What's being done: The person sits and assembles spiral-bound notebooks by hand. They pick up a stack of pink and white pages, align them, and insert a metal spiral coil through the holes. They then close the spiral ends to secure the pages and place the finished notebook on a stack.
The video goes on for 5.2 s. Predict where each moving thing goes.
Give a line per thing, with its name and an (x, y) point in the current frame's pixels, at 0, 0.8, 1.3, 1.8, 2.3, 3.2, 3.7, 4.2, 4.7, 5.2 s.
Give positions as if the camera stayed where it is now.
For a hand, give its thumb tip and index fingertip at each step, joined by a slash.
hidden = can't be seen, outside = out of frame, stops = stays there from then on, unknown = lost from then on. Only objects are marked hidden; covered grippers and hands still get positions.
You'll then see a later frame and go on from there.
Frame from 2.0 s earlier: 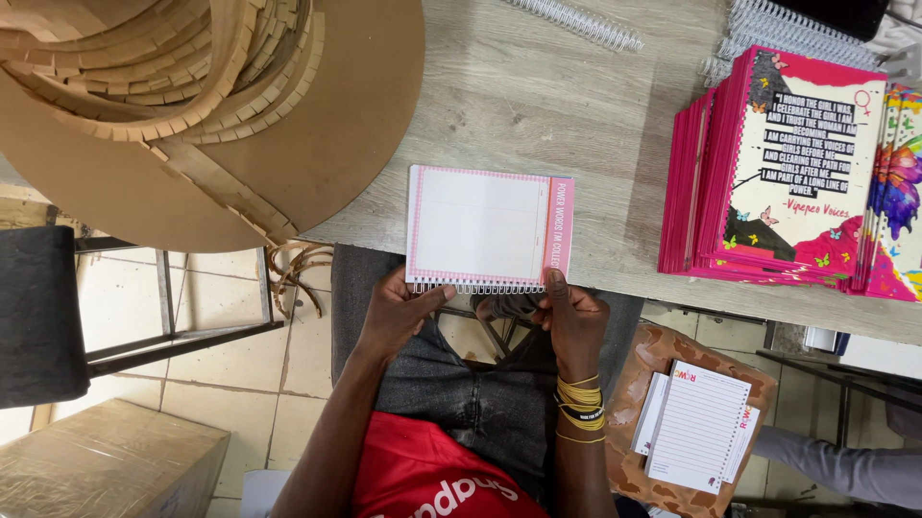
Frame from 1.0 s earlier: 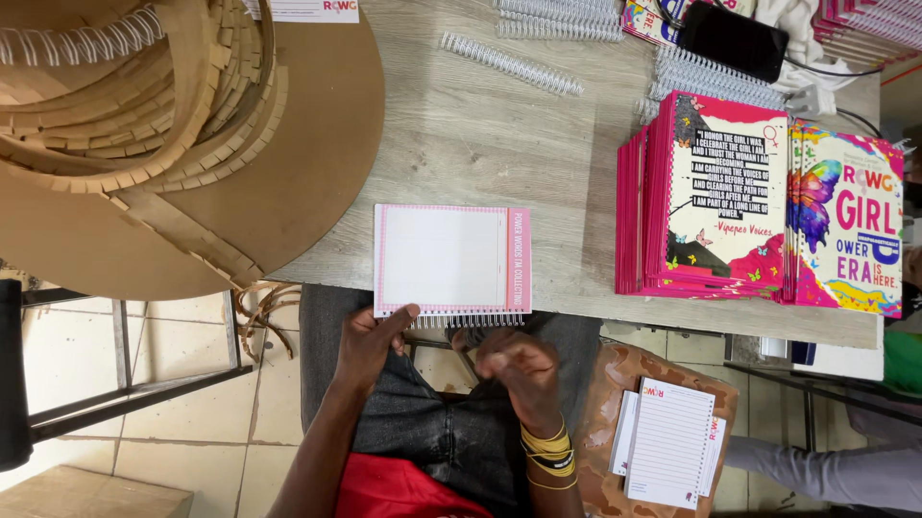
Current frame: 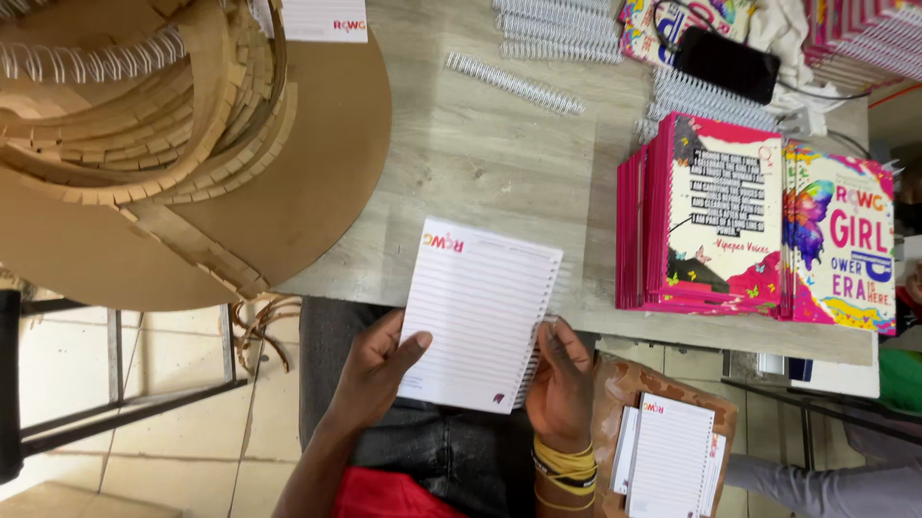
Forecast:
pink and white page stack with spiral coil: (478, 317) (466, 313) (536, 208) (454, 231) (462, 228) stops
butterfly Girl Power front cover: (841, 237) (841, 237) (841, 237) (841, 237) (841, 237) (837, 259) (830, 259) (829, 259) (802, 291) (763, 292)
pink back cover with quote: (723, 210) (723, 210) (723, 210) (723, 210) (723, 210) (723, 210) (723, 210) (716, 206) (704, 187) (665, 177)
left hand: (428, 343)/(445, 325) (415, 329)/(432, 312) (408, 329)/(407, 301) (449, 373)/(409, 399) (524, 396)/(516, 397) (684, 308)/(721, 273) (666, 306)/(687, 291) (678, 281)/(677, 285) (639, 241)/(635, 221) (590, 235)/(596, 240)
right hand: (544, 338)/(540, 322) (536, 329)/(533, 306) (532, 301)/(547, 277) (502, 304)/(500, 286) (785, 324)/(800, 313) (795, 329)/(791, 340) (805, 351)/(755, 356) (782, 341)/(759, 339) (770, 368)/(744, 373) (725, 379)/(702, 387)

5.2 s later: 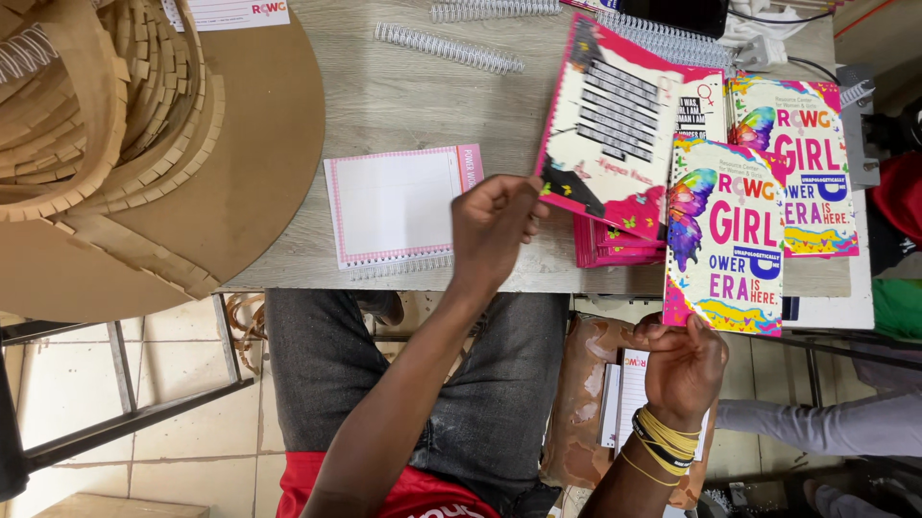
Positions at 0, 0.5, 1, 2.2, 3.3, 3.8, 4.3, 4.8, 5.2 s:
pink and white page stack with spiral coil: (401, 207) (401, 207) (401, 207) (401, 207) (425, 240) (362, 247) (377, 247) (377, 249) (369, 268)
butterfly Girl Power front cover: (726, 236) (700, 298) (682, 294) (453, 187) hidden hidden hidden hidden hidden
pink back cover with quote: (611, 127) (654, 219) (611, 256) (463, 203) (629, 214) (535, 228) (497, 261) (487, 272) (481, 265)
left hand: (535, 195)/(542, 199) (578, 299)/(583, 309) (554, 292)/(556, 293) (370, 225)/(371, 202) (429, 308)/(439, 320) (402, 317)/(423, 323) (420, 327)/(428, 332) (421, 330)/(416, 325) (412, 338)/(409, 311)
right hand: (697, 329)/(673, 339) (608, 329)/(608, 315) (581, 349)/(546, 348) (487, 237)/(498, 199) (584, 249)/(609, 220) (555, 282)/(565, 251) (522, 294)/(519, 279) (509, 298)/(526, 270) (501, 300)/(520, 261)

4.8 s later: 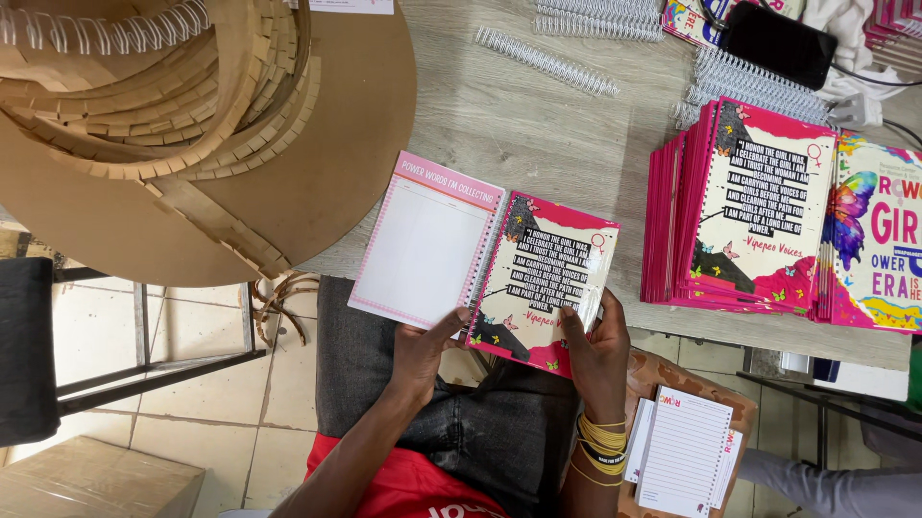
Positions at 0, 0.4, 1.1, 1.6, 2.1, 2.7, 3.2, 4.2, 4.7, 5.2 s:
pink and white page stack with spiral coil: (428, 242) (431, 263) (471, 283) (486, 281) (598, 389) (637, 368) outside (892, 355) stops
butterfly Girl Power front cover: hidden hidden hidden hidden (610, 375) (667, 330) hidden hidden hidden hidden
pink back cover with quote: (545, 283) (540, 276) hidden hidden (609, 379) (651, 335) hidden hidden hidden hidden
pink and white punched page stack: (684, 450) (684, 450) (684, 450) (684, 450) (684, 450) (684, 450) (684, 450) (684, 450) (696, 450) (708, 429)
left hand: (463, 329)/(456, 323) (470, 340)/(465, 311) (496, 374)/(479, 423) (444, 362)/(449, 354) (485, 393)/(511, 363) (526, 411)/(529, 391) (502, 334)/(505, 282) (490, 319)/(511, 280) stops
right hand: (571, 314)/(588, 288) (566, 315)/(584, 278) (514, 347)/(508, 354) (532, 355)/(537, 330) (572, 412)/(571, 375) (585, 409)/(549, 350) outside (662, 391)/(719, 404) (680, 394)/(685, 405) (742, 472)/(756, 453)

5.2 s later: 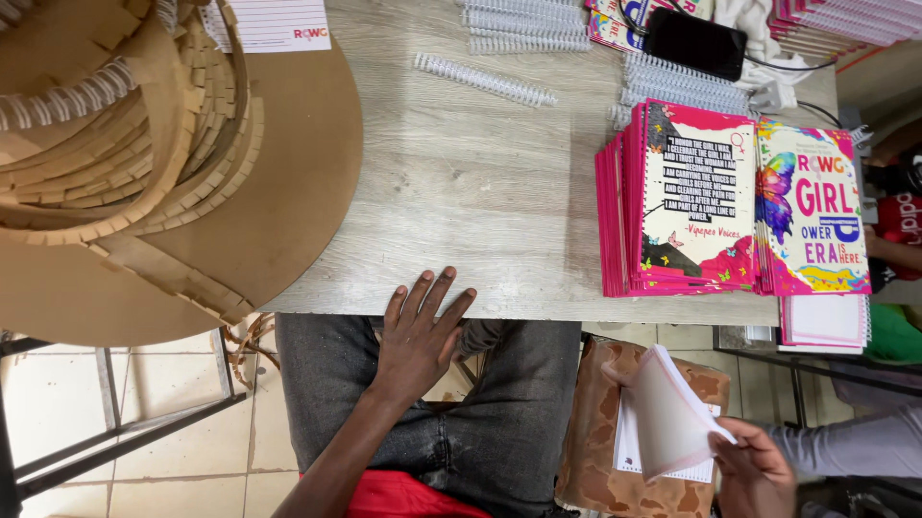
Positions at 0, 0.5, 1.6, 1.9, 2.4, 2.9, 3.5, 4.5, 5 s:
pink and white punched page stack: (674, 414) (552, 307) (486, 294) (495, 271) (498, 317) (486, 307) (511, 293) (486, 296) (469, 285)
left hand: (456, 334)/(473, 298) (447, 335)/(469, 309) (449, 308)/(457, 290) (462, 276)/(457, 262) (428, 312)/(467, 298) (466, 343)/(450, 290) (422, 279)/(431, 254) (421, 290)/(423, 282) (403, 337)/(417, 339)
right hand: (717, 451)/(728, 430) (734, 305)/(783, 310) (533, 315)/(546, 280) (526, 289)/(533, 265) (576, 281)/(527, 264) (527, 308)/(518, 286) (569, 287)/(560, 273) (532, 304)/(531, 295) (527, 296)/(525, 274)

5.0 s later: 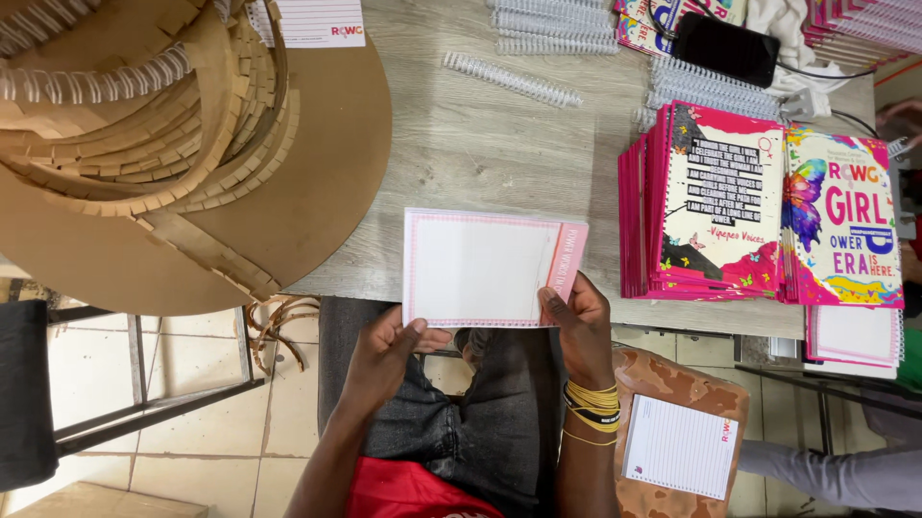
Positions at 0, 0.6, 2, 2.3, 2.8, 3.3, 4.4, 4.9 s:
pink and white punched page stack: (491, 269) (474, 273) (477, 272) (477, 273) (477, 277) (475, 273) (469, 274) (481, 271)
white wire spiral coil: (511, 79) (511, 79) (462, 163) (377, 220) (353, 270) (539, 30) (458, 70) (587, 208)
white wire spiral coil: hidden hidden (454, 159) (392, 200) (349, 277) (536, 34) (423, 99) (423, 99)
left hand: (423, 326)/(436, 329) (424, 326)/(436, 336) (434, 328)/(447, 337) (432, 327)/(446, 336) (434, 329)/(444, 339) (431, 329)/(447, 346) (431, 328)/(447, 331) (442, 328)/(454, 338)
right hand: (546, 293)/(545, 272) (525, 288)/(522, 283) (523, 234)/(528, 179) (538, 229)/(544, 182) (379, 254)/(367, 244) (558, 98)/(555, 79) (485, 93)/(491, 89) (575, 224)/(560, 214)

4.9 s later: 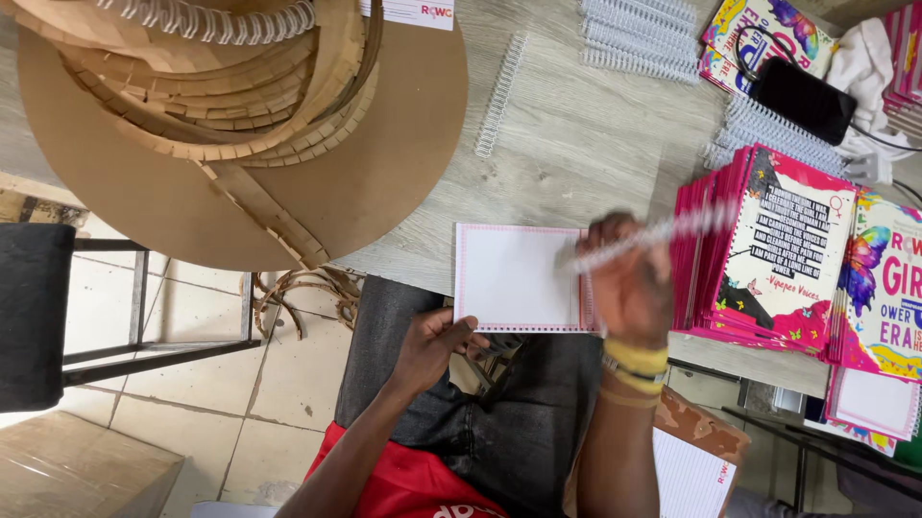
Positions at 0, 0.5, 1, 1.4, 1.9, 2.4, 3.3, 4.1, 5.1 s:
white wire spiral coil: (655, 236) (526, 362) (520, 360) (518, 353) (526, 335) (526, 334) (526, 334) (515, 335) (511, 335)
left hand: (477, 328)/(486, 339) (465, 325)/(473, 333) (463, 323)/(474, 331) (469, 332)/(476, 332) (477, 340)/(476, 339) (473, 339)/(476, 338) (484, 345)/(480, 333) (463, 331)/(470, 327) (463, 324)/(459, 330)
right hand: (641, 250)/(626, 237) (495, 360)/(491, 357) (496, 348)/(501, 337) (489, 336)/(500, 331) (497, 346)/(497, 374) (488, 337)/(483, 357) (491, 335)/(485, 354) (539, 330)/(530, 359) (582, 340)/(561, 378)

